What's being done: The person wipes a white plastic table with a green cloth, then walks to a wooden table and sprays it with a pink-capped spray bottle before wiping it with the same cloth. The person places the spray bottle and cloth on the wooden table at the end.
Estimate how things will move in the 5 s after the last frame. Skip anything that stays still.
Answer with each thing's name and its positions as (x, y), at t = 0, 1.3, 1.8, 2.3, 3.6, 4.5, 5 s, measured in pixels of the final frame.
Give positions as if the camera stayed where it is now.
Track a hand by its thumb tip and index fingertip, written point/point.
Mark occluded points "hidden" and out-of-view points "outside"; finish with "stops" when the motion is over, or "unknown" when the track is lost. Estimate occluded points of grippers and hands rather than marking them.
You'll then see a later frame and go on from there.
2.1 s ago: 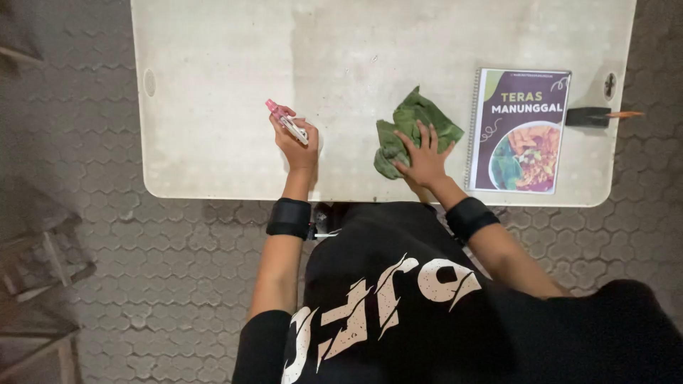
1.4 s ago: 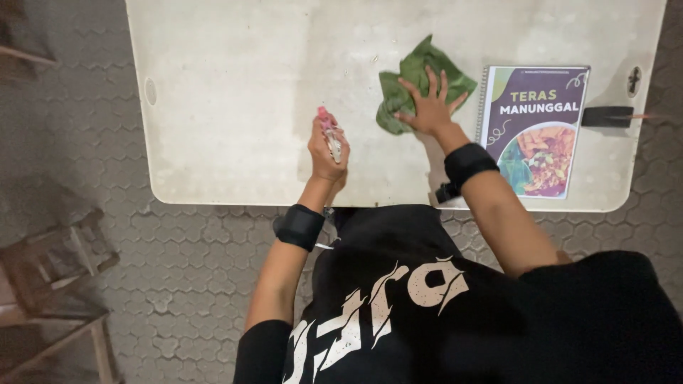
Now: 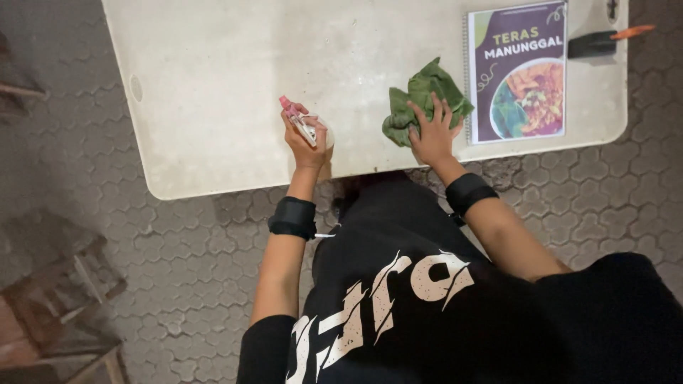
green cloth: (427, 101) (415, 75) (403, 40) (400, 77) (371, 171) (325, 186) (348, 171)
pink-capped spray bottle: (305, 125) (305, 130) (292, 148) (286, 155) (213, 307) (222, 353) (234, 356)
left hand: (318, 123)/(300, 104) (320, 129)/(300, 111) (310, 144)/(287, 130) (296, 151)/(279, 140) (217, 300)/(195, 297) (224, 345)/(199, 352) (231, 348)/(207, 356)
right hand: (410, 128)/(409, 105) (400, 90)/(410, 62) (389, 53)/(398, 25) (390, 97)/(397, 67) (378, 172)/(369, 151) (330, 188)/(319, 166) (353, 172)/(342, 148)

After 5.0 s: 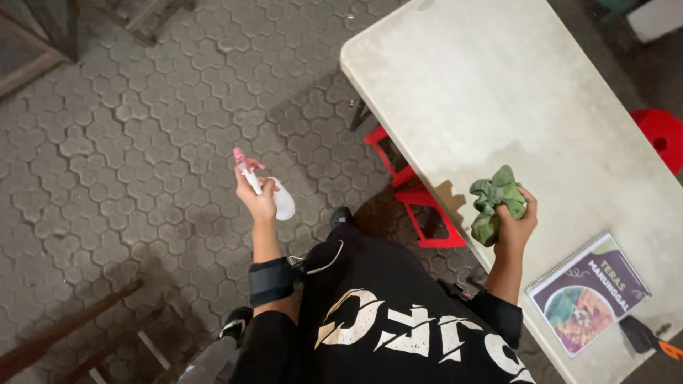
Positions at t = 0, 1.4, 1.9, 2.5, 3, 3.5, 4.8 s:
green cloth: (496, 203) (495, 330) (448, 287) (456, 299) (485, 361) outside outside
pink-capped spray bottle: (265, 187) (269, 183) (137, 233) (169, 320) (208, 335) (191, 371) outside
left hand: (269, 181)/(255, 161) (276, 182)/(267, 151) (136, 225)/(83, 199) (168, 316)/(125, 297) (210, 329)/(176, 300) (199, 367)/(185, 345) outside
right hand: (500, 207)/(518, 188) (502, 332)/(523, 337) (454, 287)/(472, 288) (461, 302)/(479, 292) (491, 365)/(513, 360) outside outside

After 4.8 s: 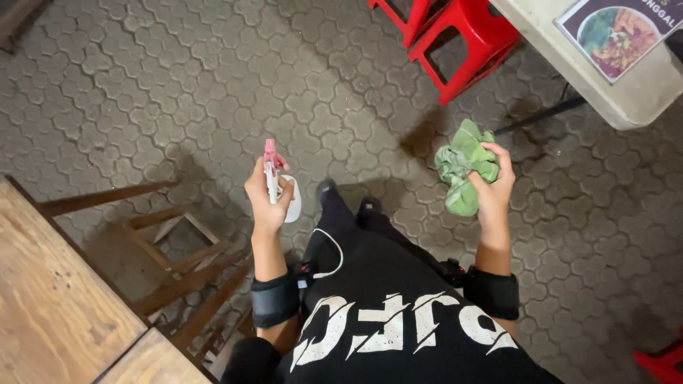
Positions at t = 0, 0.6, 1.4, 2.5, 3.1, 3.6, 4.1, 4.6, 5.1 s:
green cloth: (465, 165) (459, 225) (453, 313) outside outside outside outside outside outside
pink-capped spray bottle: (280, 183) (273, 253) (275, 349) outside outside outside outside outside outside
left hand: (290, 182)/(283, 166) (287, 248)/(276, 235) (289, 341)/(277, 333) outside outside outside outside outside outside
right hand: (469, 172)/(482, 146) (462, 229)/(475, 207) (457, 319)/(465, 300) outside outside outside outside outside outside

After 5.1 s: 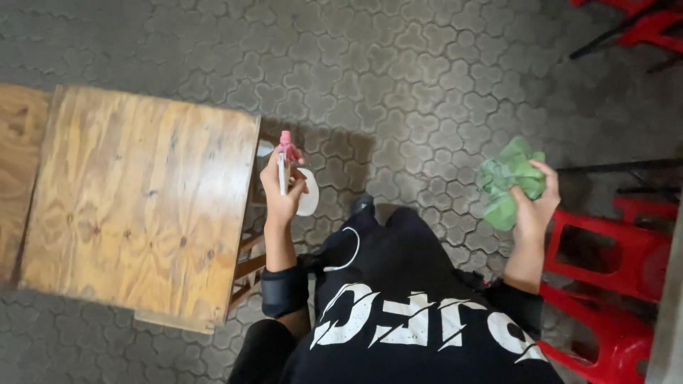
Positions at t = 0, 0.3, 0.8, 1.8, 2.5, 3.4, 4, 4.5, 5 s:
green cloth: (509, 181) (515, 211) (541, 318) outside outside outside (212, 328) (249, 314) (244, 284)
pink-capped spray bottle: (293, 176) (294, 222) (311, 304) outside outside outside (50, 316) (98, 263) (106, 281)
left hand: (301, 179)/(298, 150) (302, 222)/(299, 201) (317, 305)/(316, 285) outside outside outside (57, 323)/(61, 305) (100, 273)/(107, 259) (104, 289)/(118, 274)
right hand: (511, 188)/(531, 163) (516, 218)/(534, 197) (542, 324)/(565, 309) outside outside outside (215, 329)/(218, 314) (252, 312)/(260, 298) (246, 284)/(252, 267)

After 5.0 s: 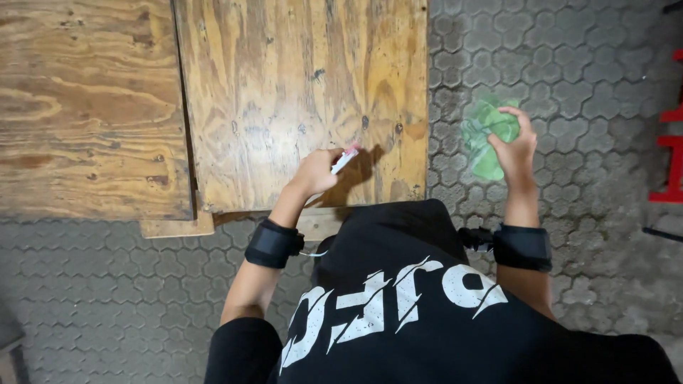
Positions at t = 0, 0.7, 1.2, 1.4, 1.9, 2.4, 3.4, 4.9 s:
green cloth: (490, 135) (441, 144) (404, 157) (406, 149) (398, 68) (395, 88) (399, 170) (388, 27)
pink-capped spray bottle: (340, 164) (332, 195) (325, 175) (323, 165) (321, 154) (318, 151) (319, 154) (306, 88)
left hand: (344, 172)/(348, 156) (335, 206)/(338, 187) (337, 172)/(333, 159) (335, 160)/(330, 148) (326, 151)/(321, 132) (326, 153)/(311, 128) (325, 153)/(314, 131) (313, 80)/(299, 62)
right hand: (492, 135)/(501, 111) (441, 146)/(443, 120) (387, 189)/(393, 153) (387, 177)/(388, 142) (379, 93)/(380, 56) (375, 121)/(371, 87) (380, 199)/(371, 175) (359, 57)/(358, 25)

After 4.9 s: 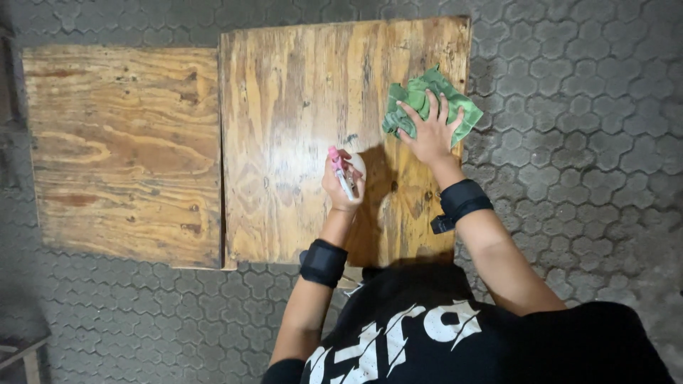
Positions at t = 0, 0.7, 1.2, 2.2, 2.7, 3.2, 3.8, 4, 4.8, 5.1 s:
green cloth: (430, 108) (436, 28) (433, 51) (400, 238) (397, 259) (393, 229) (379, 159) (377, 163) (386, 261) (360, 256)
pink-capped spray bottle: (346, 174) (348, 141) (347, 144) (311, 241) (312, 253) (311, 252) (313, 245) (312, 248) (312, 250) (292, 278)
left hand: (353, 166)/(341, 149) (352, 132)/(344, 121) (352, 139)/(345, 127) (317, 240)/(307, 226) (318, 253)/(312, 246) (317, 250)/(309, 238) (321, 246)/(309, 232) (316, 248)/(306, 233) (320, 249)/(306, 235) (301, 278)/(281, 262)
right hand: (398, 132)/(400, 103) (410, 51)/(415, 15) (406, 82)/(409, 49) (383, 271)/(371, 250) (382, 286)/(369, 269) (376, 253)/(364, 235) (362, 181)/(352, 160) (362, 188)/(354, 166) (375, 288)/(360, 274) (354, 284)/(337, 274)

